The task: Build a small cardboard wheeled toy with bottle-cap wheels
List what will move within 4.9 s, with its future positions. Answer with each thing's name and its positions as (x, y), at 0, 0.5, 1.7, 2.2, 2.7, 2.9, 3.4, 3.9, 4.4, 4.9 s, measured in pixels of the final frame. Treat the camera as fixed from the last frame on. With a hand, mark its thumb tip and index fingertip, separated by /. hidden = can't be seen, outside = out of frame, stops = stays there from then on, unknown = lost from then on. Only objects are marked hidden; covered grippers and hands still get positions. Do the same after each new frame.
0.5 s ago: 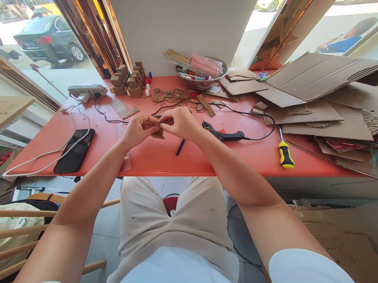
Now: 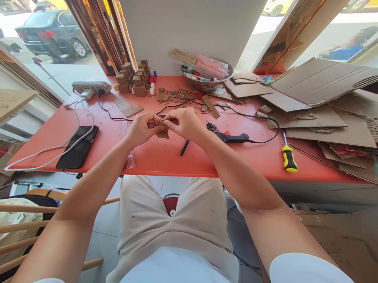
small folded cardboard piece: (163, 131) (161, 128) (161, 123) (163, 125) (161, 123) (162, 123) (163, 124) (161, 121) stops
left hand: (172, 128)/(159, 126) (170, 127)/(160, 120) (167, 118)/(163, 127) (171, 125)/(166, 125) (163, 119)/(158, 123) (161, 120)/(157, 124) (160, 120)/(151, 118) (161, 117)/(158, 118) (162, 119)/(158, 118) (159, 117)/(155, 117)
right hand: (162, 122)/(159, 126) (164, 123)/(157, 120) (162, 122)/(159, 120) (165, 120)/(159, 119) (161, 120)/(160, 119) (161, 118)/(161, 118) (160, 118)/(163, 118) (161, 116)/(163, 115) (160, 117)/(165, 117) (159, 117)/(161, 116)

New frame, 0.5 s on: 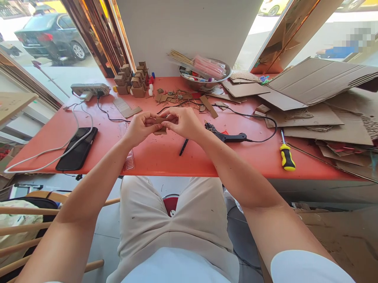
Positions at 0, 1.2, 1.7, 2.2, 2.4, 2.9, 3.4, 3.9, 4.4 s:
small folded cardboard piece: (160, 128) (159, 123) (162, 126) (160, 124) (161, 124) (162, 124) (160, 121) stops
left hand: (168, 127)/(158, 121) (165, 118)/(162, 128) (170, 125)/(164, 126) (161, 120)/(157, 123) (160, 121)/(156, 124) (159, 120)/(150, 118) (159, 118)/(156, 119) (161, 119)/(157, 118) (158, 118)/(154, 118)
right hand: (162, 124)/(156, 121) (161, 122)/(158, 121) (163, 121)/(157, 120) (160, 121)/(159, 119) (159, 119)/(160, 119) (159, 119)/(161, 118) (160, 117)/(162, 116) (159, 118)/(164, 118) (157, 117)/(160, 117)

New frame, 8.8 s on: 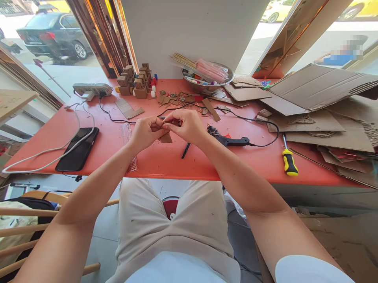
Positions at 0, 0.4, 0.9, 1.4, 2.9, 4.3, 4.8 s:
right hand: (161, 125)/(159, 127) (162, 124)/(158, 126) (161, 124)/(159, 128) (159, 122)/(159, 126) (162, 121)/(159, 126) (160, 123)/(178, 128) (162, 123)/(174, 129)

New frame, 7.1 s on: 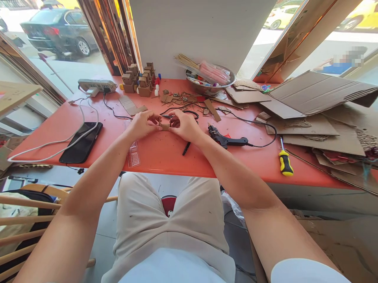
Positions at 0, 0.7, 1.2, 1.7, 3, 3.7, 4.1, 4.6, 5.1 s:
small folded cardboard piece: (165, 125) (165, 125) (165, 125) (165, 125) (165, 125) (165, 125) (164, 116) (164, 122) (163, 114)
left hand: (163, 128)/(160, 122) (163, 130)/(159, 123) (163, 129)/(159, 122) (165, 130)/(159, 122) (162, 131)/(158, 122) (162, 130)/(159, 122) (161, 120)/(156, 101) (169, 126)/(173, 119) (167, 116)/(165, 117)
right hand: (166, 129)/(163, 119) (165, 129)/(165, 122) (167, 129)/(166, 122) (167, 129)/(166, 122) (169, 130)/(167, 122) (167, 129)/(166, 122) (163, 123)/(168, 115) (164, 124)/(171, 118) (166, 117)/(167, 114)

